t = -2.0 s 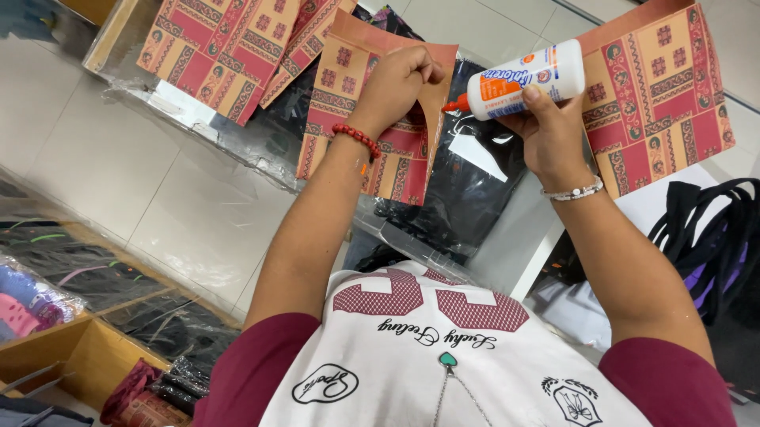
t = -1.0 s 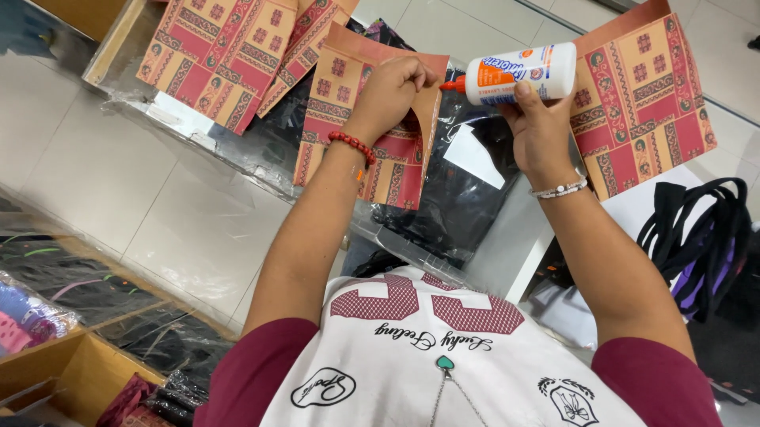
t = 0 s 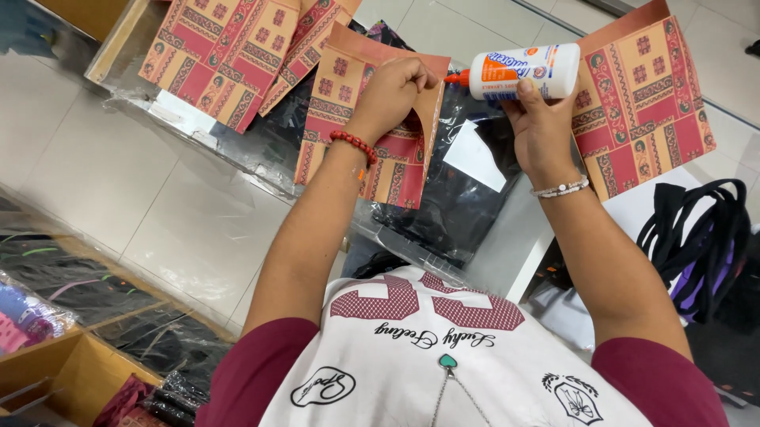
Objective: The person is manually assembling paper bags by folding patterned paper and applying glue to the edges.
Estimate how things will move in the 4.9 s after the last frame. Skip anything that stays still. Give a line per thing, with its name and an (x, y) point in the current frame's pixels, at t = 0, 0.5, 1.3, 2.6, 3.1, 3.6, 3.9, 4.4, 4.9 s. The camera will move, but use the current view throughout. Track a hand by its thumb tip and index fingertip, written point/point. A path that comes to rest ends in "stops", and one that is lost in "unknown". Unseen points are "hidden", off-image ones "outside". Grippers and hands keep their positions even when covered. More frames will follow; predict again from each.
white glue bottle with orange nozzle: (522, 72) (579, 65) (565, 59) stops
left hand: (408, 87)/(410, 96) (410, 60)/(418, 50) (410, 132)/(421, 106) (417, 129)/(422, 90) (417, 125)/(424, 89) stops
right hand: (523, 80)/(554, 58) (613, 68)/(550, 58) (566, 88)/(522, 90) (415, 233)/(404, 214) (415, 233)/(404, 215) (417, 229)/(401, 211) (418, 220)/(407, 203) (420, 196)/(412, 179) (428, 172)/(418, 160)

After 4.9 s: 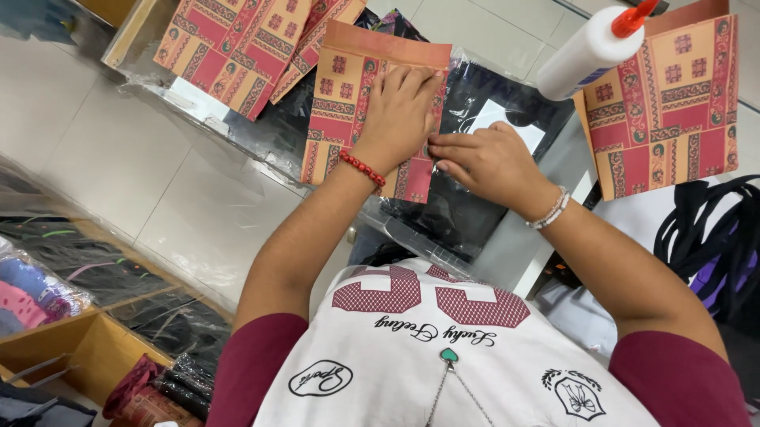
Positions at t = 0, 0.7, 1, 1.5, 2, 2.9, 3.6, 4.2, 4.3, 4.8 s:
red and tan patterned paper bag: (375, 111) (376, 110) (376, 110) (375, 110) (374, 111) (372, 111) (371, 109) (436, 171) (403, 183) (404, 160)
left hand: (427, 112)/(439, 78) (426, 107)/(436, 72) (427, 106)/(435, 73) (425, 108)/(436, 75) (425, 107)/(435, 77) (417, 166)/(430, 143) (395, 176)/(406, 162) (350, 186)/(363, 201) (277, 141)/(303, 132) (407, 180)/(408, 131)
right hand: (441, 161)/(431, 149) (445, 96)/(440, 89) (445, 93)/(440, 92) (434, 172)/(429, 156) (427, 225)/(421, 201) (429, 279)/(421, 267) outside outside outside (699, 239)/(651, 222)

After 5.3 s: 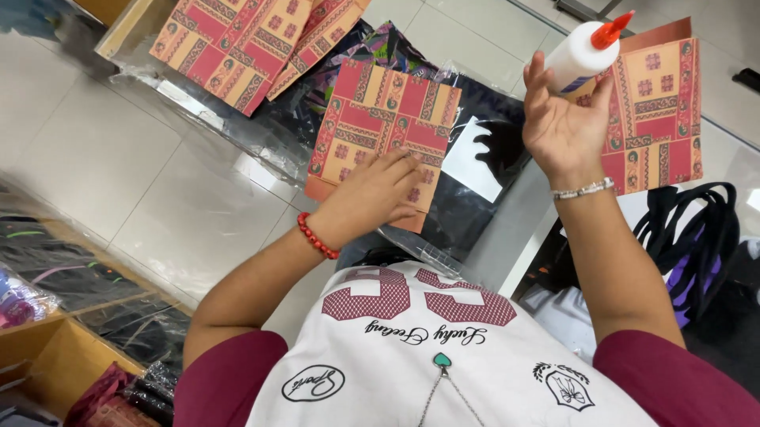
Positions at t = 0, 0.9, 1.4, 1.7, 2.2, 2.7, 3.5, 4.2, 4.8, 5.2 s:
white glue bottle with orange nozzle: (579, 58) (535, 157) (494, 197) (493, 197) (495, 195) (493, 197) (491, 196) (506, 175) (513, 164) (509, 167)
left hand: (414, 217)/(420, 175) (404, 194)/(403, 186) (413, 212)/(403, 184) (412, 211)/(403, 181) (404, 205)/(401, 181) stops
right hand: (612, 71)/(535, 59) (528, 179)/(514, 139) (482, 233)/(511, 173) (478, 228)/(507, 173) (480, 226)/(512, 172) (476, 228)/(511, 171) (474, 227)/(504, 171) (483, 205)/(521, 153) (484, 180)/(506, 146) (482, 179)/(500, 148)

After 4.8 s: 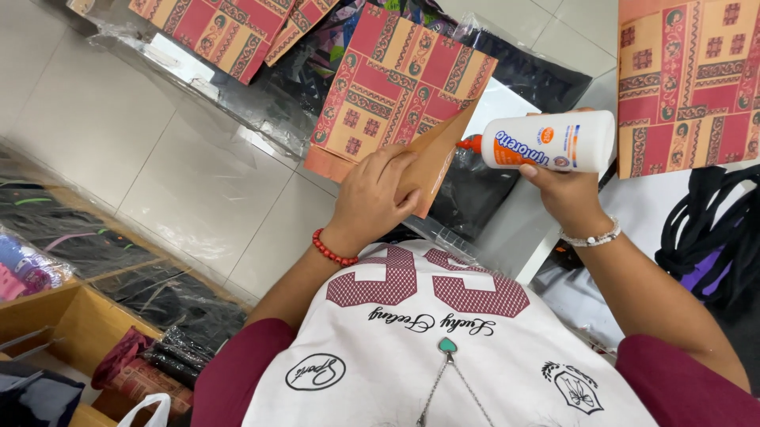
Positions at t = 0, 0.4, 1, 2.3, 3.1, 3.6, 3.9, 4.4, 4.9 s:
white glue bottle with orange nozzle: (545, 142) (545, 148) (553, 127) (610, 90) (622, 81) (660, 75) (687, 43) outside (666, 51)
left hand: (418, 185)/(415, 154) (417, 185)/(415, 155) (418, 185)/(414, 154) (419, 187)/(413, 154) (419, 188)/(413, 156) (419, 188)/(413, 156) (417, 186)/(426, 157) (417, 190)/(426, 184) (424, 195)/(429, 186)
right hand: (510, 160)/(538, 121) (508, 159)/(531, 123) (516, 151)/(539, 119) (537, 108)/(567, 79) (541, 97)/(574, 66) (589, 82)/(609, 69) (688, 46)/(618, 25) outside/(568, 2) (493, 133)/(490, 111)

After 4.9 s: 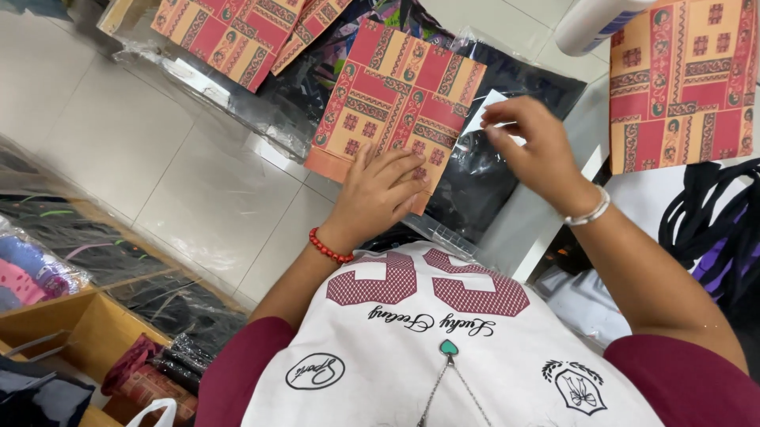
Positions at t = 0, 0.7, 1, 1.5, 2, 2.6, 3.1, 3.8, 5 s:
red and tan patterned paper bag: (395, 116) (396, 113) (396, 114) (397, 116) (397, 117) (392, 120) (390, 122) (390, 115) (433, 160)
left hand: (423, 192)/(427, 184) (427, 196)/(427, 182) (425, 197)/(429, 180) (425, 198)/(426, 189) (423, 196)/(428, 191) (424, 196)/(427, 191) (422, 194)/(421, 191) (424, 218)/(416, 189) (337, 159)/(334, 154)
right hand: (488, 132)/(485, 111) (450, 186)/(434, 172) (448, 190)/(432, 175) (448, 191)/(434, 175) (452, 175)/(443, 157) (475, 102)/(471, 87) (471, 100)/(472, 87) (488, 92)/(476, 78) (537, 152)/(534, 143)

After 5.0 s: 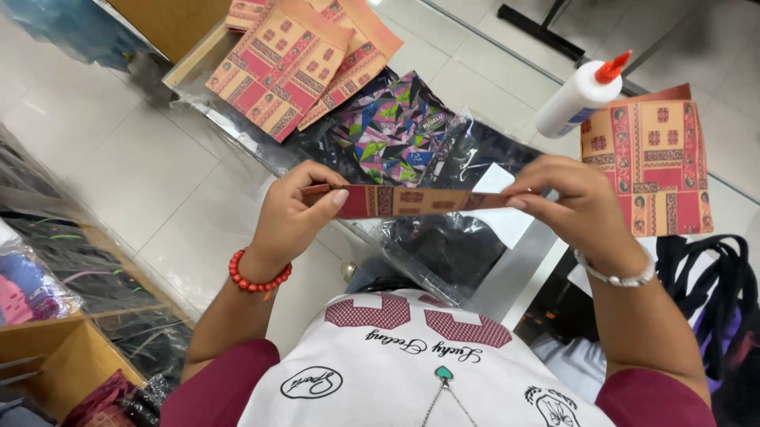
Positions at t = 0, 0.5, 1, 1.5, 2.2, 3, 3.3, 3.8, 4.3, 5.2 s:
red and tan patterned paper bag: (422, 200) (414, 203) (412, 206) (406, 213) (401, 223) (416, 228) (417, 232) (418, 236) (439, 237) (455, 215)
left hand: (343, 192)/(341, 189) (381, 132)/(366, 90) (454, 153)/(455, 144) (443, 158)/(440, 154) (443, 164)/(441, 157) (424, 159)/(421, 154) (400, 159)/(398, 168) (431, 175)/(419, 180) (406, 174)/(399, 174) (383, 175)/(374, 189)
right hand: (507, 201)/(505, 194) (474, 148)/(471, 151) (463, 153)/(466, 145) (462, 161)/(460, 152) (460, 165)/(456, 158) (478, 161)/(479, 156) (482, 166)/(487, 174) (469, 174)/(470, 125) (484, 167)/(489, 177) (513, 147)/(514, 156)

